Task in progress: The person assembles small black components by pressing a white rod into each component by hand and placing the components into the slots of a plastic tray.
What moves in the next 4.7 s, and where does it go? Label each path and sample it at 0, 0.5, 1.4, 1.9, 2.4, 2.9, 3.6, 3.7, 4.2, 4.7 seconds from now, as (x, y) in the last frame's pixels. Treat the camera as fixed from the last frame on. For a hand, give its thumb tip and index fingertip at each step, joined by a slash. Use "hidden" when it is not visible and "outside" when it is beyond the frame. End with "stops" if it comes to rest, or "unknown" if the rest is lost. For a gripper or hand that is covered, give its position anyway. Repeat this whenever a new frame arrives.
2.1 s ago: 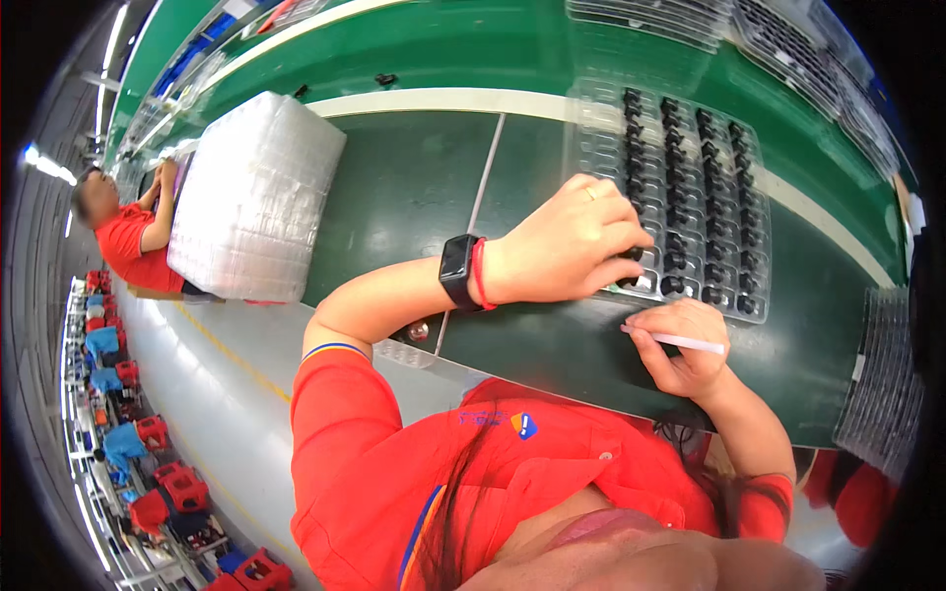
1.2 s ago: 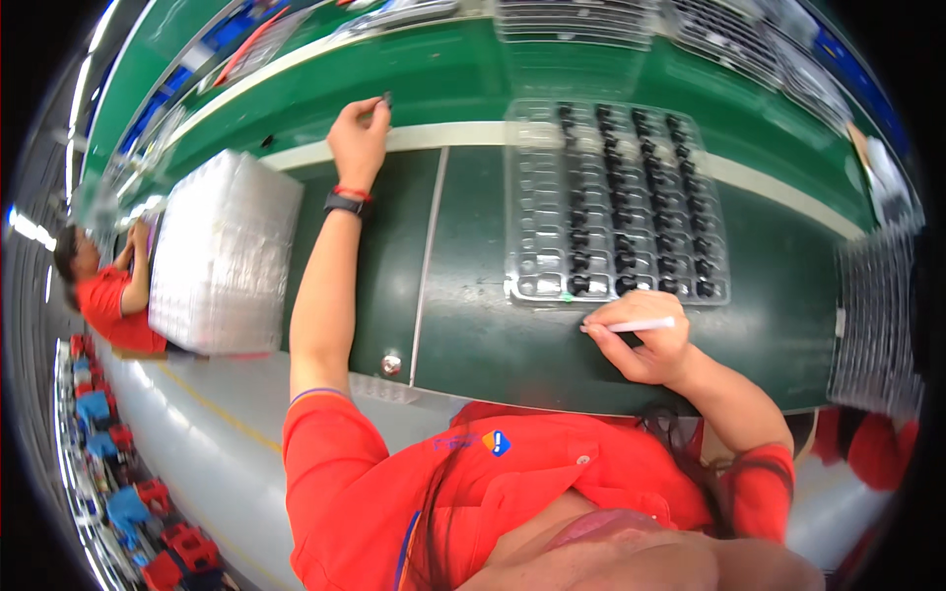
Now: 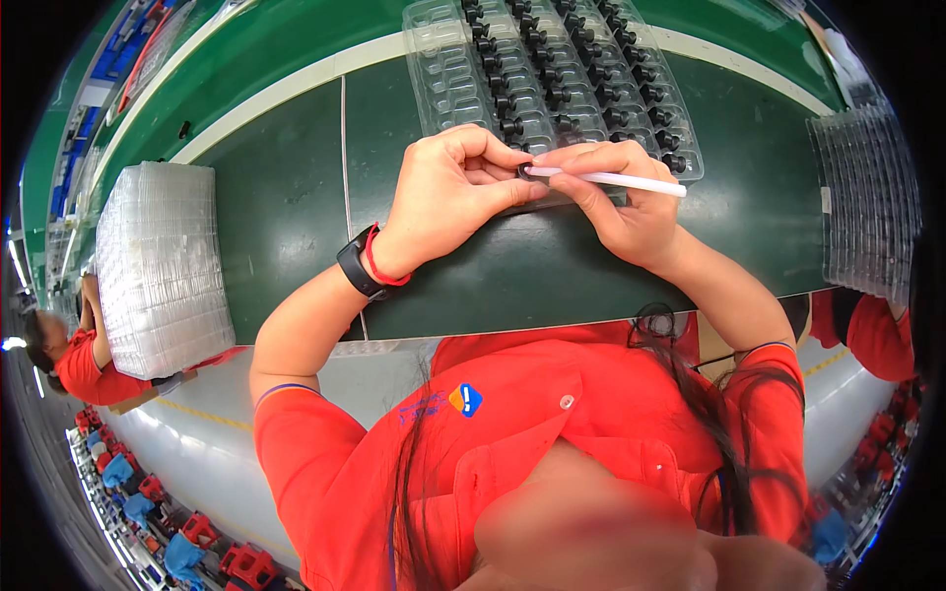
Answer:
white rod: (609, 179) (604, 184) (571, 181) (525, 171) (517, 161) (501, 189) (546, 215) (568, 210) (564, 213) (542, 189)
small black component: (526, 173) (527, 176) (485, 188) (467, 192) stops
small black component: (185, 129) (185, 129) (185, 129) (185, 129) (185, 129) (185, 129) (185, 129) (185, 129) (246, 86) (284, 93)
left hand: (535, 186)/(520, 167) (540, 190)/(521, 173) (448, 205)/(450, 176) (428, 208)/(439, 173) (359, 88)/(357, 78) (311, 82)/(283, 68) (331, 79)/(304, 55) (343, 74)/(296, 58) (250, 89)/(239, 79) (316, 54)/(316, 41)
right hand: (563, 177)/(573, 168) (555, 182)/(561, 170) (535, 193)/(538, 185) (506, 203)/(527, 194) (496, 203)/(517, 195) (489, 231)/(508, 216) (524, 231)/(530, 225) (534, 227)/(537, 223) (527, 228)/(550, 221) (516, 214)/(539, 208)

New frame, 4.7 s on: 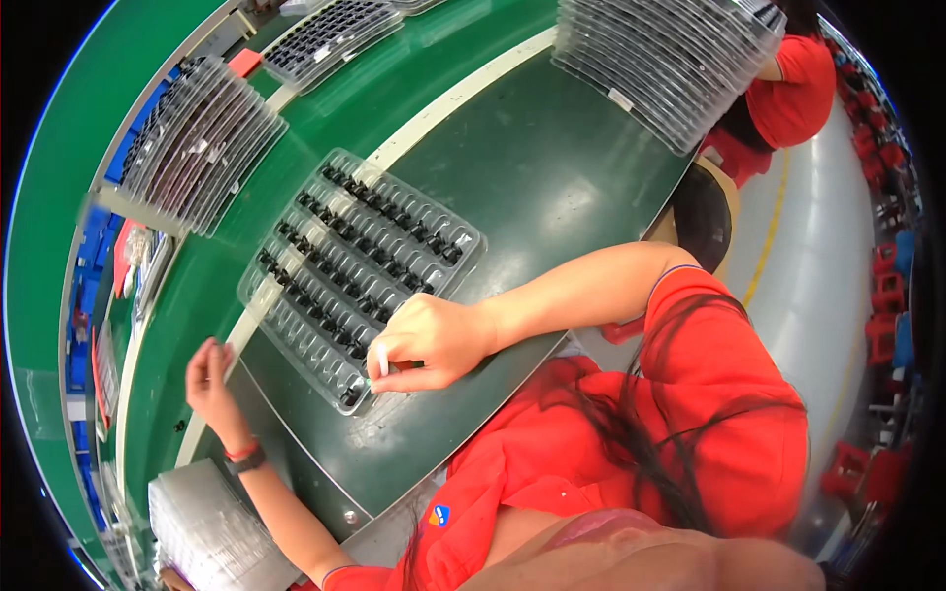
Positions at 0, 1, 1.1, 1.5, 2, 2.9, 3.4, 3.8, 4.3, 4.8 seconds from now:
white rod: (383, 362) (393, 325) (399, 320) (409, 319) (410, 324) (418, 329) (418, 336) (416, 338) (415, 331) (412, 301)
small black component: (212, 394) (348, 389) (344, 392) (341, 397) (350, 392) (230, 358) (243, 293) stops
small black component: (179, 426) (179, 426) (179, 426) (179, 426) (179, 426) (179, 426) (179, 426) (188, 406) (198, 387) (244, 376)
left hand: (214, 354)/(208, 342) (379, 383)/(365, 365) (382, 380)/(369, 363) (388, 370)/(375, 359) (392, 369)/(380, 361) (248, 335)/(229, 325) (252, 283)/(248, 272) (199, 356)/(182, 351) (200, 369)/(196, 365) (267, 343)/(262, 332)
right hand: (381, 390)/(390, 376) (376, 356)/(369, 351) (381, 353)/(371, 347) (389, 345)/(381, 340) (391, 354)/(382, 353) (397, 356)/(392, 357) (400, 361)/(397, 362) (400, 361)/(396, 361) (399, 354)/(396, 357) (390, 331)/(380, 325)

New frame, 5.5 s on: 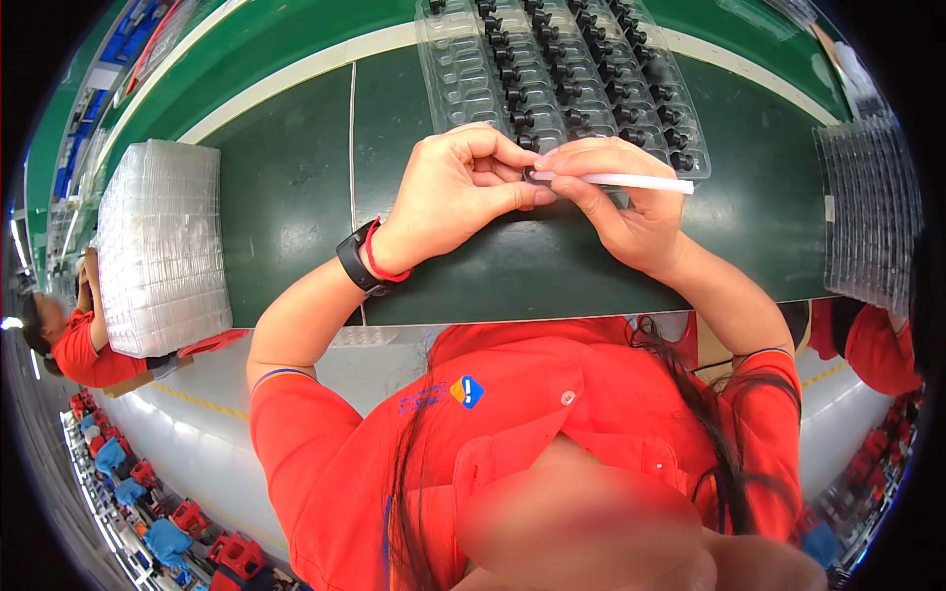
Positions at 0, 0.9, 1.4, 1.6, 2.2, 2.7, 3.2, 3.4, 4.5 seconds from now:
white rod: (615, 179) (618, 183) (649, 171) (626, 187) (609, 193) (606, 193) (594, 214) (565, 226) (531, 263)
small black component: (534, 174) (532, 183) (519, 152) (409, 30) (441, 11) stops
left hand: (539, 190)/(533, 165) (546, 196)/(538, 176) (526, 160)/(522, 136) (429, 45)/(414, 30) (446, 21)/(449, 12) (380, 77)/(373, 72) (437, 107)/(425, 105) (434, 130)/(421, 120) (419, 155)/(414, 87)
right hand: (563, 181)/(561, 170) (567, 184)/(565, 173) (590, 168)/(587, 162) (575, 183)/(575, 182) (565, 195)/(567, 194) (564, 197)/(564, 195) (549, 220)/(553, 221) (528, 246)/(536, 241) (516, 284)/(526, 278)

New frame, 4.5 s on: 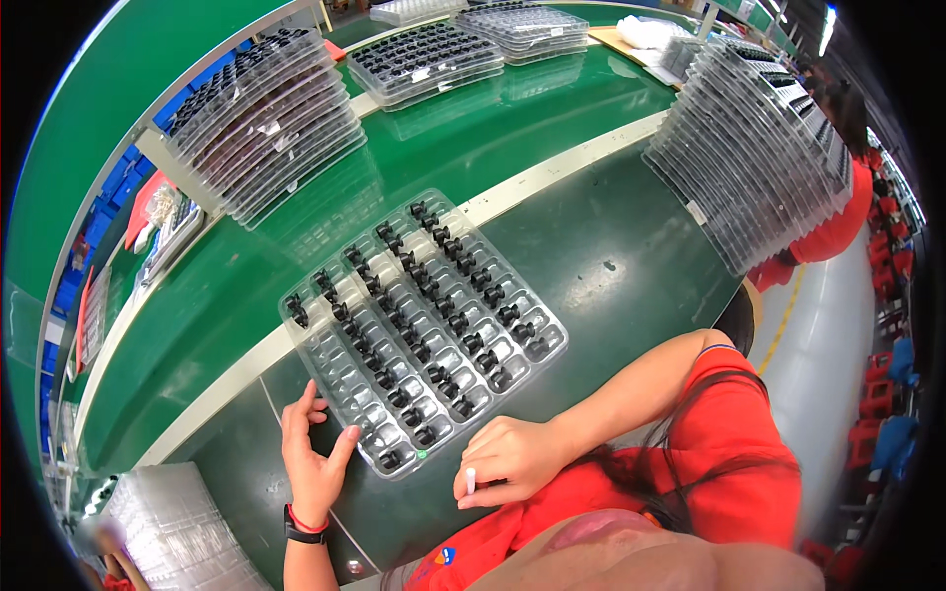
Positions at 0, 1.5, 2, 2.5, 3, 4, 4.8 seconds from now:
white rod: (470, 482) (483, 476) (483, 474) (482, 474) (482, 470) (481, 462) (482, 462)

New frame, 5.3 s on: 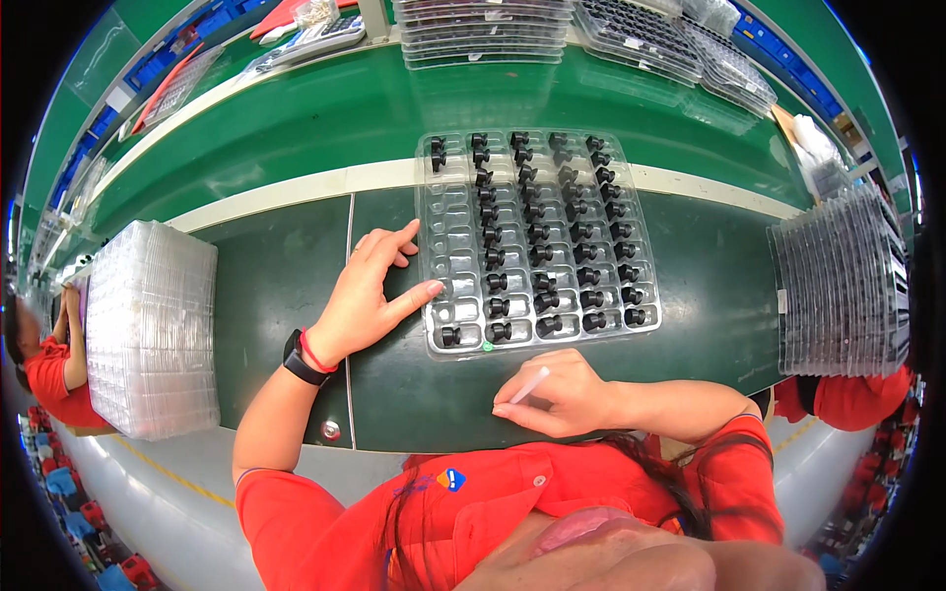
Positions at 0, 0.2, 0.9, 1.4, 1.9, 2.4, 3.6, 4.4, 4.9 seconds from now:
white rod: (526, 387) (527, 385) (526, 386) (526, 386) (527, 385) (528, 385) (458, 344) (461, 336) (462, 344)
left hand: (436, 290)/(419, 222) (437, 291)/(420, 223) (435, 290)/(419, 221) (435, 290)/(419, 221) (431, 288)/(422, 222) (432, 286)/(424, 223) (384, 256)/(389, 211) (388, 255)/(388, 209) (388, 259)/(395, 213)

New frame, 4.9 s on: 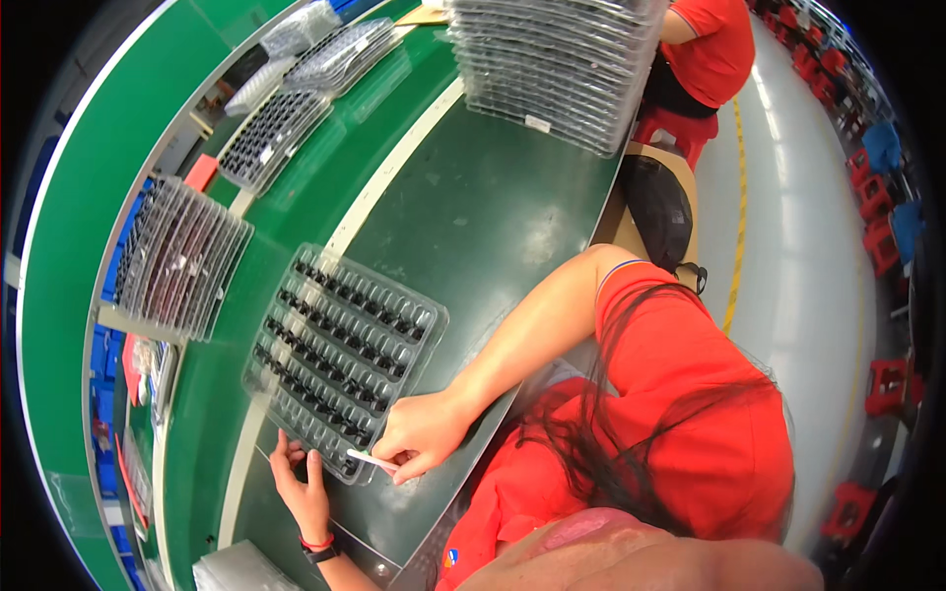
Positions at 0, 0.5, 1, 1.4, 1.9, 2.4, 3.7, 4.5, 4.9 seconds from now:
white rod: (372, 460) (401, 456) (420, 436) (423, 426) (425, 419) (423, 419) (422, 426) (417, 433) (417, 438)
left hand: (310, 455)/(283, 430) (323, 452)/(280, 430) (326, 448)/(283, 426) (324, 447)/(284, 415) stops
right hand: (404, 482)/(408, 468) (420, 474)/(422, 461) (430, 464)/(428, 456) (433, 450)/(432, 442) (436, 445)/(435, 437) (436, 446)/(435, 436) (434, 452)/(433, 442) (427, 462)/(426, 453) (428, 467)/(425, 458)

